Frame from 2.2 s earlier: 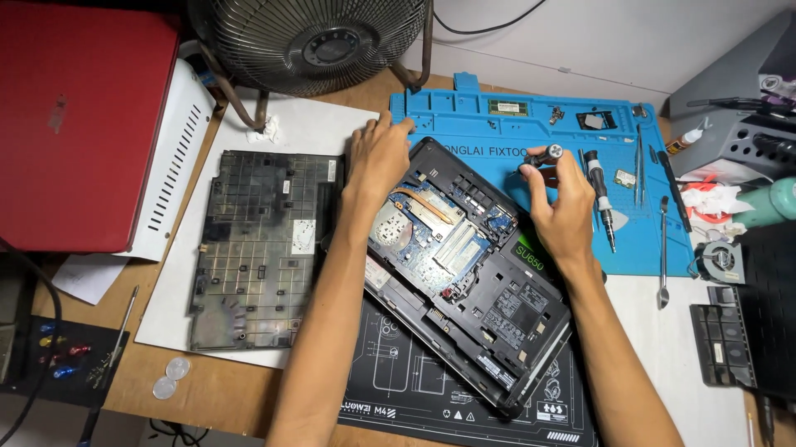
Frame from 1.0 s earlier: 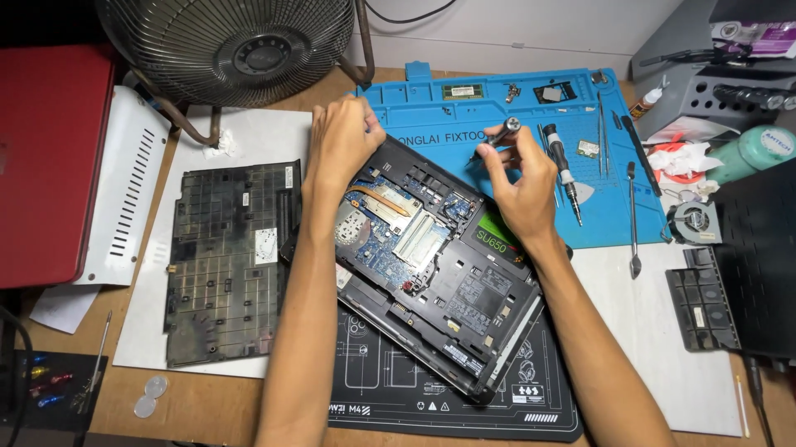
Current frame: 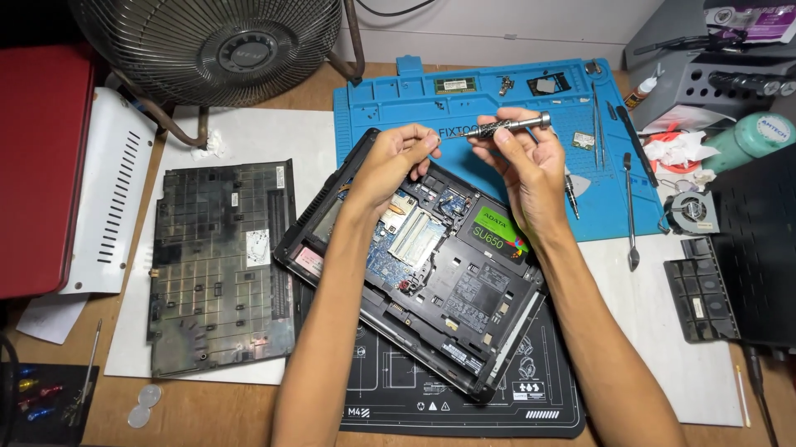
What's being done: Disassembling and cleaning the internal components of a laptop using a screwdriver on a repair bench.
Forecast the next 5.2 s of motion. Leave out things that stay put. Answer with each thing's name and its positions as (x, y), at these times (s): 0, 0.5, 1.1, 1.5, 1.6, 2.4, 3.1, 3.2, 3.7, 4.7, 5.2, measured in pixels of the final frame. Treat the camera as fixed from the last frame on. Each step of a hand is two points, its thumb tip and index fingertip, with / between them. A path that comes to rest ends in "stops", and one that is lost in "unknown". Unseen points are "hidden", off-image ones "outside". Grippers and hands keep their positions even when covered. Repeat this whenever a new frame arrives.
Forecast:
black precision screwdriver with silver cap: (500, 128) (501, 129) (501, 131) (503, 126) (506, 126) (508, 161) (502, 159) stops
left hand: (436, 138)/(442, 144) (442, 139)/(447, 147) (442, 138)/(447, 146) (435, 126)/(445, 134) (434, 127)/(444, 134) (446, 137)/(449, 150) (447, 137)/(448, 150) (447, 139)/(448, 151) (446, 139)/(448, 150) (450, 144)/(452, 152) (453, 179)/(452, 180)
right hand: (500, 131)/(501, 113) (496, 133)/(499, 115) (491, 131)/(498, 117) (497, 130)/(506, 110) (500, 129)/(506, 110) (500, 184)/(493, 162) (496, 185)/(491, 164) (496, 185)/(492, 166) (496, 184)/(493, 164) (483, 172)/(492, 157) (481, 168)/(491, 153)

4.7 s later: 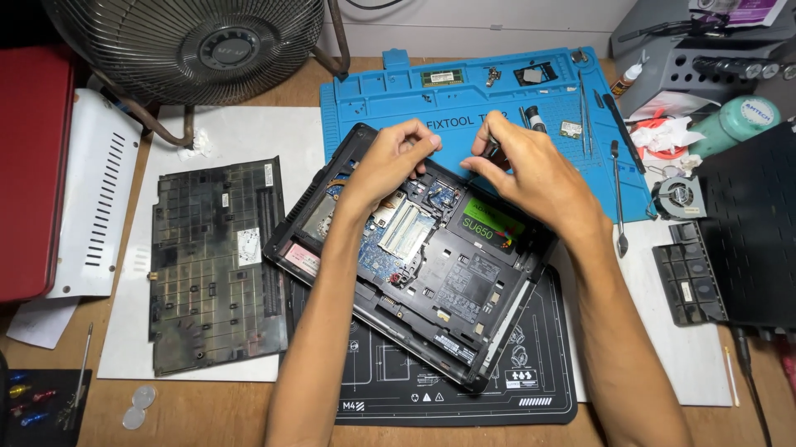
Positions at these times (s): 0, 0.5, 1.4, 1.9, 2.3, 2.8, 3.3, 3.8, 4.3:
left hand: (437, 137)/(439, 145) (442, 172)/(441, 173) (446, 171)/(441, 178) stops

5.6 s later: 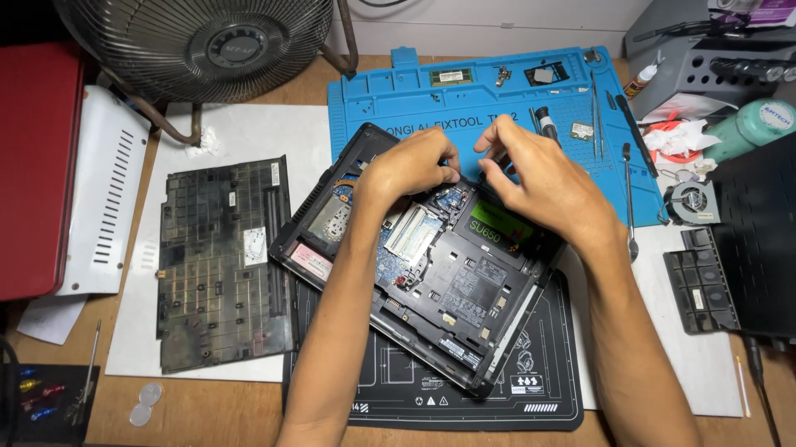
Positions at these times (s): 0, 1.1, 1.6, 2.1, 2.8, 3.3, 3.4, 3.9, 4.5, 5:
black precision screwdriver with silver cap: (496, 156) (499, 161) (495, 159) (497, 157) (498, 159) (495, 157) (495, 159) (493, 155) (506, 137) (570, 126)
left hand: (457, 180)/(452, 182) (456, 181)/(452, 180) (455, 180)/(451, 181) (455, 178)/(451, 181) (456, 179)/(451, 183) (455, 181)/(450, 183) (455, 181)/(450, 183) (455, 180)/(451, 184) (456, 181)/(451, 185) (474, 171)/(480, 165)
right hand: (485, 169)/(487, 153) (487, 169)/(486, 152) (482, 169)/(483, 153) (484, 170)/(486, 152) (486, 174)/(486, 149) (484, 178)/(484, 151) (486, 178)/(486, 151) (481, 178)/(484, 151) (488, 147)/(491, 144) (551, 126)/(566, 146)

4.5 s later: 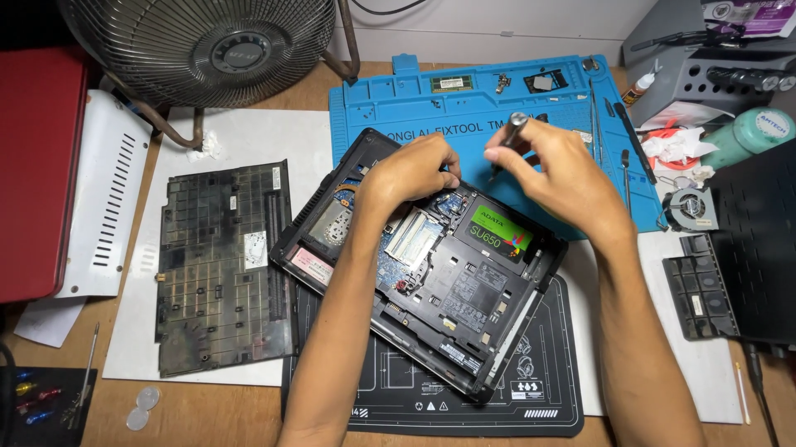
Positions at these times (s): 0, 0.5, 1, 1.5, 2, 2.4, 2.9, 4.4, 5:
black precision screwdriver with silver cap: (507, 142) (571, 131) (531, 118) (522, 112) (500, 140) (501, 130) (502, 141) (494, 175) (497, 176)
left hand: (457, 185)/(452, 188) (476, 175)/(481, 169) (472, 180)/(475, 169) (472, 182)/(473, 168) (472, 183)/(472, 170) (470, 180)/(471, 170) (468, 170)/(469, 161) (347, 324)/(322, 299) (353, 290)/(316, 274)
right hand: (490, 151)/(493, 148) (552, 131)/(567, 151) (539, 105)/(570, 148) (526, 114)/(532, 146) (511, 122)/(503, 152) (494, 132)/(522, 149) (484, 166)/(498, 158) (471, 188)/(478, 199) (477, 188)/(481, 170)

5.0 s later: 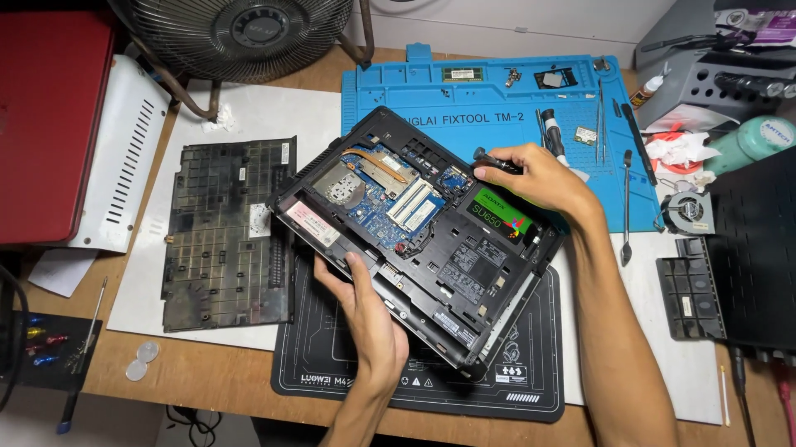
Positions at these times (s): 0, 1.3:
black laptop with exposed internals: (420, 241) (439, 157)
black precision screwdriver with silver cap: (498, 163) (576, 128)
left hand: (347, 254)/(315, 241) (344, 125)/(342, 103)
right hand: (477, 172)/(483, 157) (553, 101)/(529, 131)

